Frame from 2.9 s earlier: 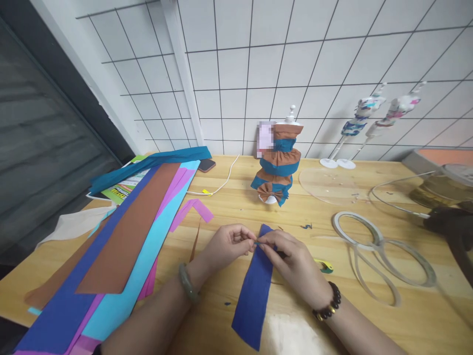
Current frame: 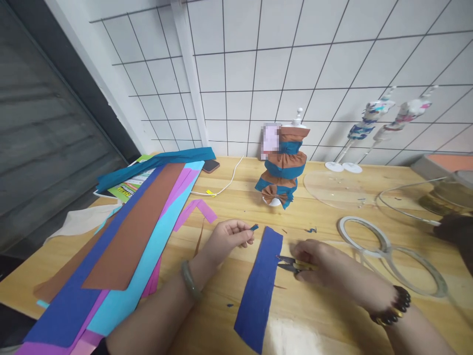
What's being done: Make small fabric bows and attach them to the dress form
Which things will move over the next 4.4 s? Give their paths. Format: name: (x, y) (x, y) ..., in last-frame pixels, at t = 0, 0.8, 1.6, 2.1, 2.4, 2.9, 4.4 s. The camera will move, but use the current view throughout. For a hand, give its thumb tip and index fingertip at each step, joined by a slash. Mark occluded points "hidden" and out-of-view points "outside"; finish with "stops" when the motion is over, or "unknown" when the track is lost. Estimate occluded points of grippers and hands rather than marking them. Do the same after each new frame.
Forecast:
small teal and brown fabric piece: (254, 228) (256, 232) (260, 240) (260, 241) (261, 240) (260, 237) (266, 248)
yellow and green thread snips: hidden (284, 249) (273, 243) (273, 243) (272, 243) (286, 226) (314, 247)
left hand: (255, 233)/(252, 234) (255, 238)/(253, 236) (259, 246)/(255, 244) (260, 247)/(255, 245) (261, 247)/(256, 245) (260, 244)/(255, 241) (259, 248)/(264, 252)

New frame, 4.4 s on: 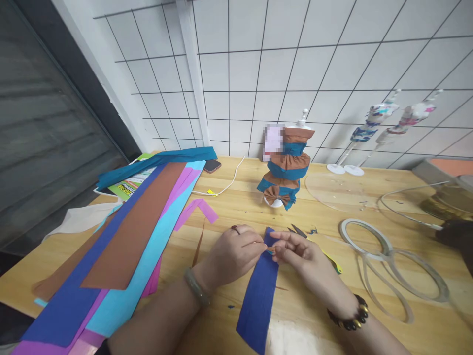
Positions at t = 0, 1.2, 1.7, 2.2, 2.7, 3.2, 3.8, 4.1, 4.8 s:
left hand: (261, 250)/(266, 253) (263, 242)/(262, 245) (266, 249)/(262, 251) (266, 251)/(262, 251) (265, 247)/(263, 254) (265, 255)/(262, 248) (262, 251)/(258, 241) (262, 254)/(261, 246) (266, 248)/(266, 243)
right hand: (275, 244)/(271, 236) (274, 251)/(266, 250) (274, 252)/(266, 253) (274, 253)/(264, 250) (274, 253)/(265, 256) (273, 257)/(262, 256) (272, 254)/(266, 237) (272, 258)/(260, 253) (274, 247)/(266, 245)

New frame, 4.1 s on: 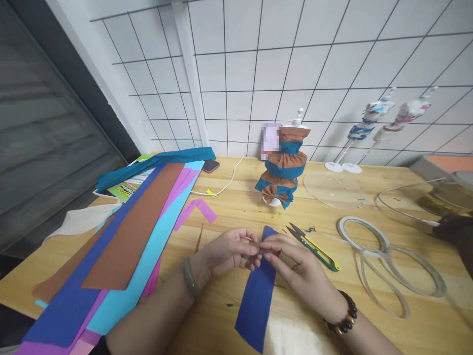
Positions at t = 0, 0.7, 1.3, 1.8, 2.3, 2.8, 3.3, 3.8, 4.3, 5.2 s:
small teal and brown fabric piece: (262, 250) (264, 242) (263, 244) (263, 244) (263, 242) (261, 236) (263, 244) (270, 251) (273, 263) (251, 223)
thin tape roll with a loose strip: (415, 272) (415, 272) (415, 272) (415, 272) (415, 272) (415, 272) (432, 274) (434, 276) (430, 272) (274, 229)
left hand: (260, 252)/(258, 245) (263, 247)/(264, 242) (257, 247)/(262, 249) (257, 249)/(264, 252) (255, 246)/(261, 249) (255, 241)/(257, 246) (264, 242)/(259, 243) (265, 256)/(262, 254) (269, 267)/(264, 263) (254, 229)/(250, 231)
right hand: (269, 256)/(258, 251) (271, 245)/(264, 244) (268, 249)/(262, 245) (270, 249)/(263, 238) (331, 232)/(330, 234) (330, 227)/(326, 229) (277, 260)/(262, 256) (326, 268)/(316, 261) (406, 277)/(408, 278) (271, 254)/(267, 251)

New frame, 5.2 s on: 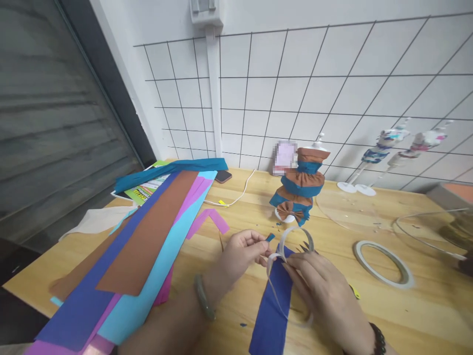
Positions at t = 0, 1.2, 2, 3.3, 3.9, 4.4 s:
small teal and brown fabric piece: (270, 238) (272, 240) (280, 244) (282, 243) (278, 240) (284, 247)
thin tape roll with a loose strip: (296, 247) (302, 247) (291, 260) (289, 259) (285, 260) (290, 262)
left hand: (274, 244)/(268, 246) (276, 245)/(267, 246) (281, 250)/(276, 251) (280, 251)/(276, 254) (277, 246)/(273, 248) (282, 253)/(277, 254)
right hand: (291, 272)/(286, 268) (294, 265)/(294, 262) (293, 273)/(285, 268) (288, 276)/(277, 259) (292, 282)/(279, 285) (290, 272)/(298, 290)

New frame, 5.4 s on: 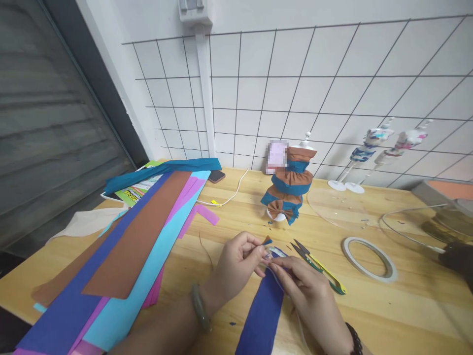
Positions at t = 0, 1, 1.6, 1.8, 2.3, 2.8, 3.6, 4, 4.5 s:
small teal and brown fabric piece: (268, 241) (251, 228) (264, 239) (263, 238) (263, 236) (269, 246) stops
thin tape roll with a loose strip: (276, 260) (276, 261) (284, 258) (282, 258) (282, 259) (280, 264) (284, 255) stops
left hand: (265, 248)/(263, 249) (248, 234)/(247, 233) (265, 245)/(259, 244) (264, 244)/(257, 243) (263, 243)/(258, 243) (267, 254)/(265, 256) (278, 256)/(265, 253) (278, 259)/(261, 251) (274, 258)/(263, 254)

